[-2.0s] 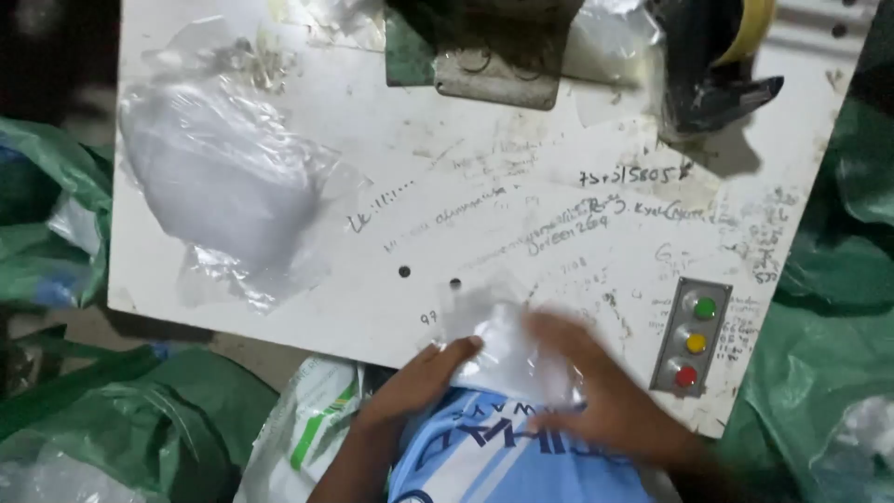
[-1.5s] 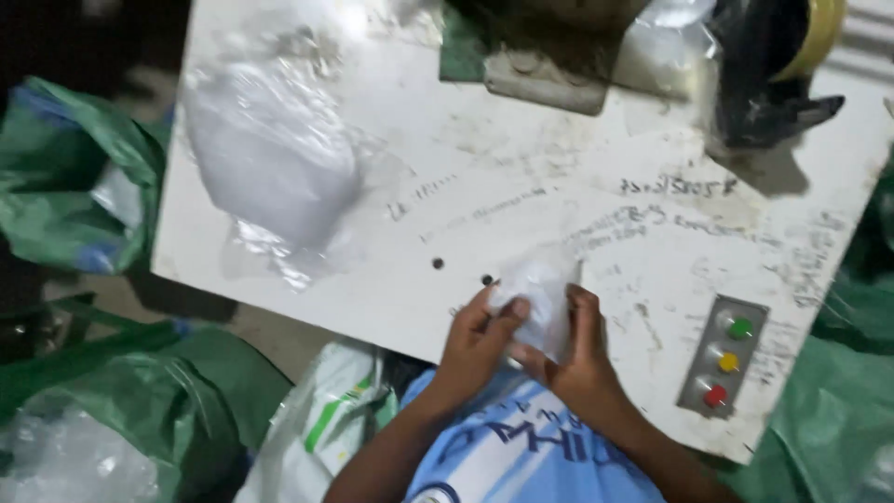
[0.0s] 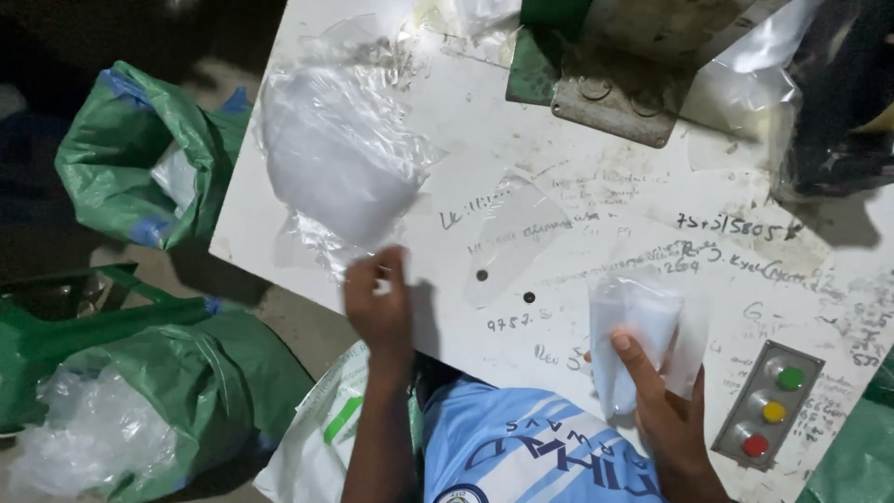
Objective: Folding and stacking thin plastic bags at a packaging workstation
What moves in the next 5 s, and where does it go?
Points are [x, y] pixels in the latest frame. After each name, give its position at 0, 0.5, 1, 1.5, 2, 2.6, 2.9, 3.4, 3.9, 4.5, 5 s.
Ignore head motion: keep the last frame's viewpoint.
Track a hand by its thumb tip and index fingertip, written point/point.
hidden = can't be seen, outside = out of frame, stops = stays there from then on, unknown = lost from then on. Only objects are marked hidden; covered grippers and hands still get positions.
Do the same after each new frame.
folded bundle of clear plastic bags: [636, 342] [642, 336] [624, 345] [586, 356] [587, 327] [623, 326] [624, 323] [634, 294] [609, 319] [600, 362] [593, 371]
single clear plastic bag: hidden hidden [397, 212] [466, 256] [560, 295] [602, 280] [616, 314] [625, 290] [611, 315] [600, 362] [593, 371]
left hand: [398, 255]/[394, 260] [393, 234]/[390, 233] [407, 225]/[406, 232] [466, 275]/[451, 281] [556, 271]/[565, 283] [628, 285]/[612, 287] [689, 389]/[685, 377] [626, 326]/[642, 283] [606, 298]/[618, 274] [598, 331]/[593, 318] [586, 343]/[585, 328]
right hand: [615, 332]/[655, 298] [619, 338]/[618, 326] [601, 343]/[618, 324] [569, 361]/[570, 303] [599, 355]/[609, 312] [612, 363]/[615, 318] [623, 405]/[643, 347] [648, 304]/[671, 286] [617, 314]/[649, 270] [618, 346]/[624, 327] [606, 354]/[609, 338]

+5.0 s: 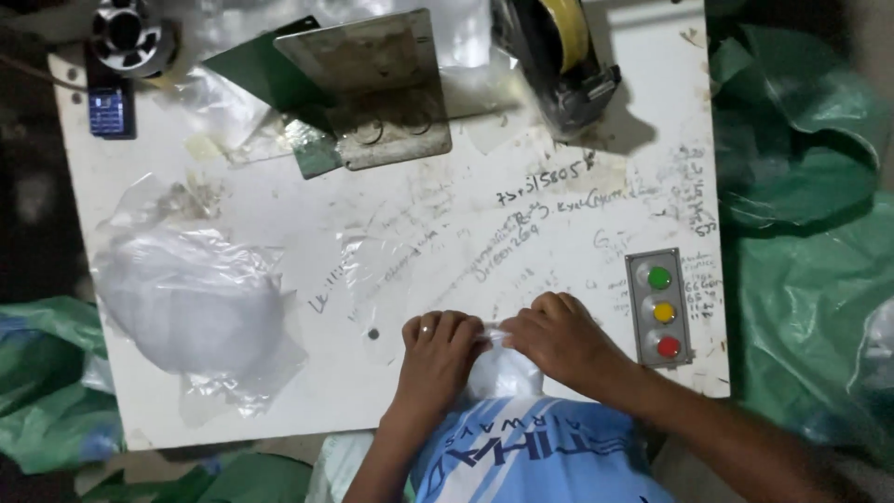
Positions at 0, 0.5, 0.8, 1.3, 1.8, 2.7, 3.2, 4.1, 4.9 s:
folded bundle of clear plastic bags: [503, 363] [502, 363] [503, 362] [431, 299] [440, 287] [507, 320] [592, 272] hidden hidden
second bundle of clear plastic bags: hidden hidden hidden hidden hidden hidden hidden [209, 53] [502, 280]
third bundle of clear plastic bags: hidden hidden hidden hidden hidden hidden hidden outside [597, 185]
single clear plastic bag: [503, 363] [502, 363] [503, 362] [431, 299] [440, 287] [507, 320] [592, 272] hidden hidden
left hand: [484, 342]/[478, 330] [479, 336]/[470, 337] [478, 335]/[473, 329] [458, 328]/[450, 335] [457, 318]/[458, 326] [487, 308]/[475, 311] [468, 318]/[459, 293] [202, 50]/[210, 78] [485, 257]/[410, 197]
right hand: [508, 341]/[503, 327] [502, 338]/[507, 328] [500, 337]/[510, 317] [582, 36]/[583, 79] [592, 119]/[593, 128] [514, 294]/[539, 322] [603, 285]/[606, 253] outside/[435, 3] [581, 190]/[614, 187]

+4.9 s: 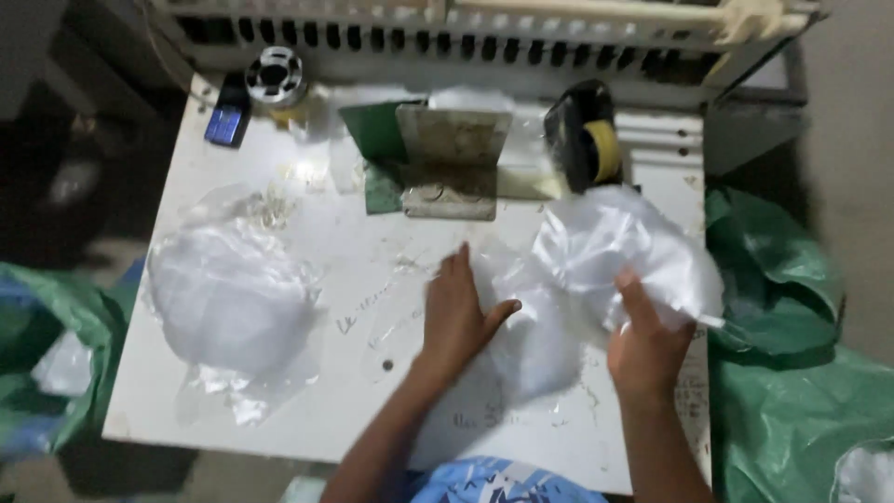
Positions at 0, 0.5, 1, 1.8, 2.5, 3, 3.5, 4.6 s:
second bundle of clear plastic bags: [531, 328] [499, 306] [497, 422] [513, 377] [526, 385] [494, 403] [450, 405] [445, 415]
third bundle of clear plastic bags: [626, 258] [562, 286] [512, 307] stops
single clear plastic bag: hidden hidden hidden hidden [292, 328] [341, 369] [421, 379] [400, 381]
flat transparent plastic bag: [402, 307] [402, 307] [402, 307] [378, 336] hidden hidden hidden hidden
left hand: [519, 306]/[464, 245] [505, 311]/[509, 309] [474, 435]/[436, 473] [381, 356]/[377, 351] [314, 335]/[307, 343] [324, 365]/[333, 362] [402, 360]/[408, 378] [424, 385]/[417, 399]
right hand: [621, 252]/[646, 255] [538, 370]/[553, 323] [536, 432]/[536, 362] [500, 372]/[504, 347] [517, 399]/[524, 356] [481, 404]/[479, 389] [446, 403]/[444, 391] [429, 381]/[439, 358]

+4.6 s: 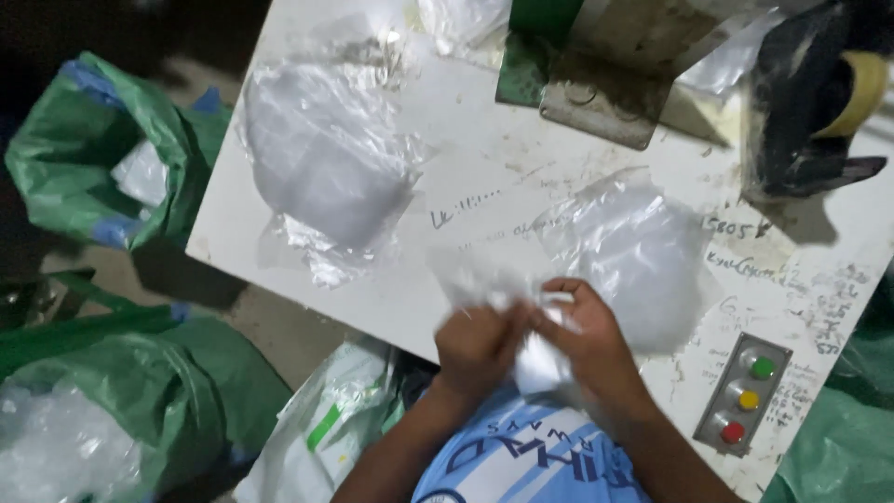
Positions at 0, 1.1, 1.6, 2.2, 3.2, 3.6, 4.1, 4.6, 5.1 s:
second bundle of clear plastic bags: [538, 349] [542, 284] [508, 284] [500, 298] [503, 292] [519, 341] [505, 350] [496, 362] [535, 313]
single clear plastic bag: [496, 300] [533, 283] [502, 284] [500, 298] [503, 292] [519, 341] [505, 350] [496, 362] [535, 313]
left hand: [526, 313]/[511, 324] [530, 338]/[540, 311] [514, 333]/[509, 288] [494, 285]/[479, 253] [498, 281]/[478, 250] [516, 328]/[514, 315] [491, 328]/[488, 311] [485, 348]/[475, 346] [521, 328]/[518, 332]
right hand: [529, 310]/[540, 289] [583, 263]/[563, 251] [521, 293]/[539, 276] [517, 283]/[516, 246] [506, 377]/[503, 310] [524, 344]/[546, 273] [515, 353]/[520, 295] [522, 337]/[515, 305] outside/[889, 155]

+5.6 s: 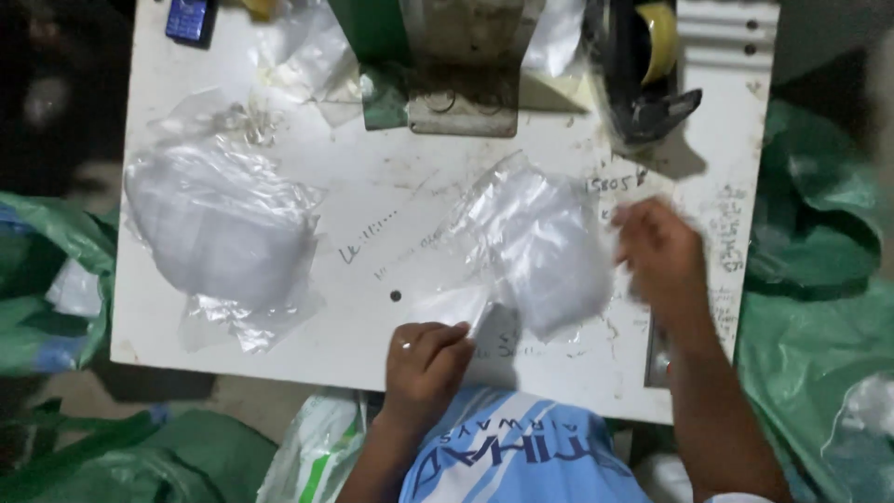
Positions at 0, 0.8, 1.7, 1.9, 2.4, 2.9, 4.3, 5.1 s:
second bundle of clear plastic bags: [454, 314] [526, 305] [562, 292] [688, 244] [813, 174] hidden hidden hidden
third bundle of clear plastic bags: [538, 245] [538, 245] [538, 245] [538, 245] [538, 245] [526, 241] [504, 331] [524, 301]
single clear plastic bag: [454, 314] [526, 305] [562, 292] [688, 244] [813, 174] hidden hidden hidden
left hand: [472, 342]/[465, 340] [509, 310]/[500, 297] [502, 308]/[502, 290] [483, 298]/[478, 285] [466, 298]/[458, 275] [526, 249]/[493, 243] [454, 319]/[454, 322] [310, 285]/[312, 279]
right hand: [628, 212]/[615, 227] [541, 338]/[523, 293] [594, 295]/[586, 280] [713, 253]/[720, 228] [837, 220]/[857, 202] [541, 267]/[583, 220] [491, 345]/[489, 325] [506, 303]/[518, 282]

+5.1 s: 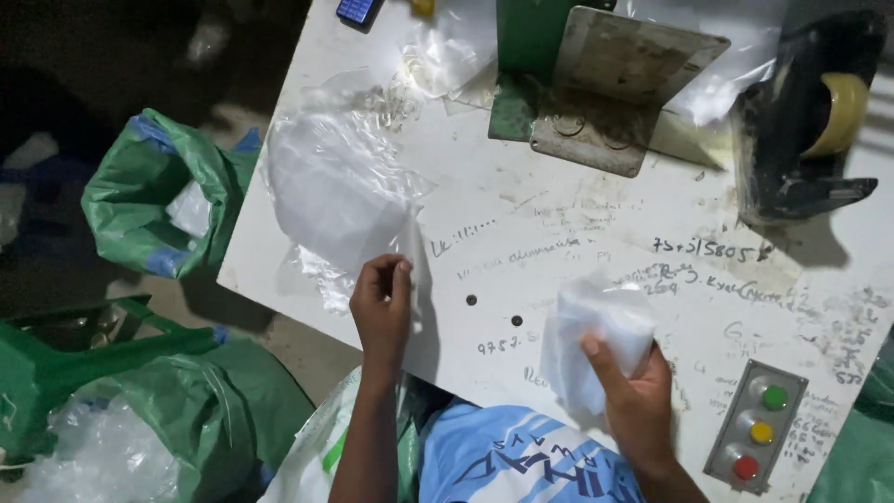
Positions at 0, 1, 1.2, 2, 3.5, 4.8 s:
third bundle of clear plastic bags: [601, 342] [615, 338] [647, 332] [676, 296] [630, 384] [640, 319]
single clear plastic bag: [398, 245] [568, 291] [592, 303] [639, 295] [602, 391] [605, 309]
left hand: [401, 266]/[404, 261] [592, 304]/[581, 307] [589, 295]/[573, 305] [644, 350]/[651, 295] [597, 363]/[595, 352] [616, 353]/[623, 355]
right hand: [589, 342]/[603, 323] [573, 345]/[574, 313] [611, 329]/[617, 294] [668, 309]/[692, 296] [621, 381]/[625, 367] [813, 271]/[795, 291]

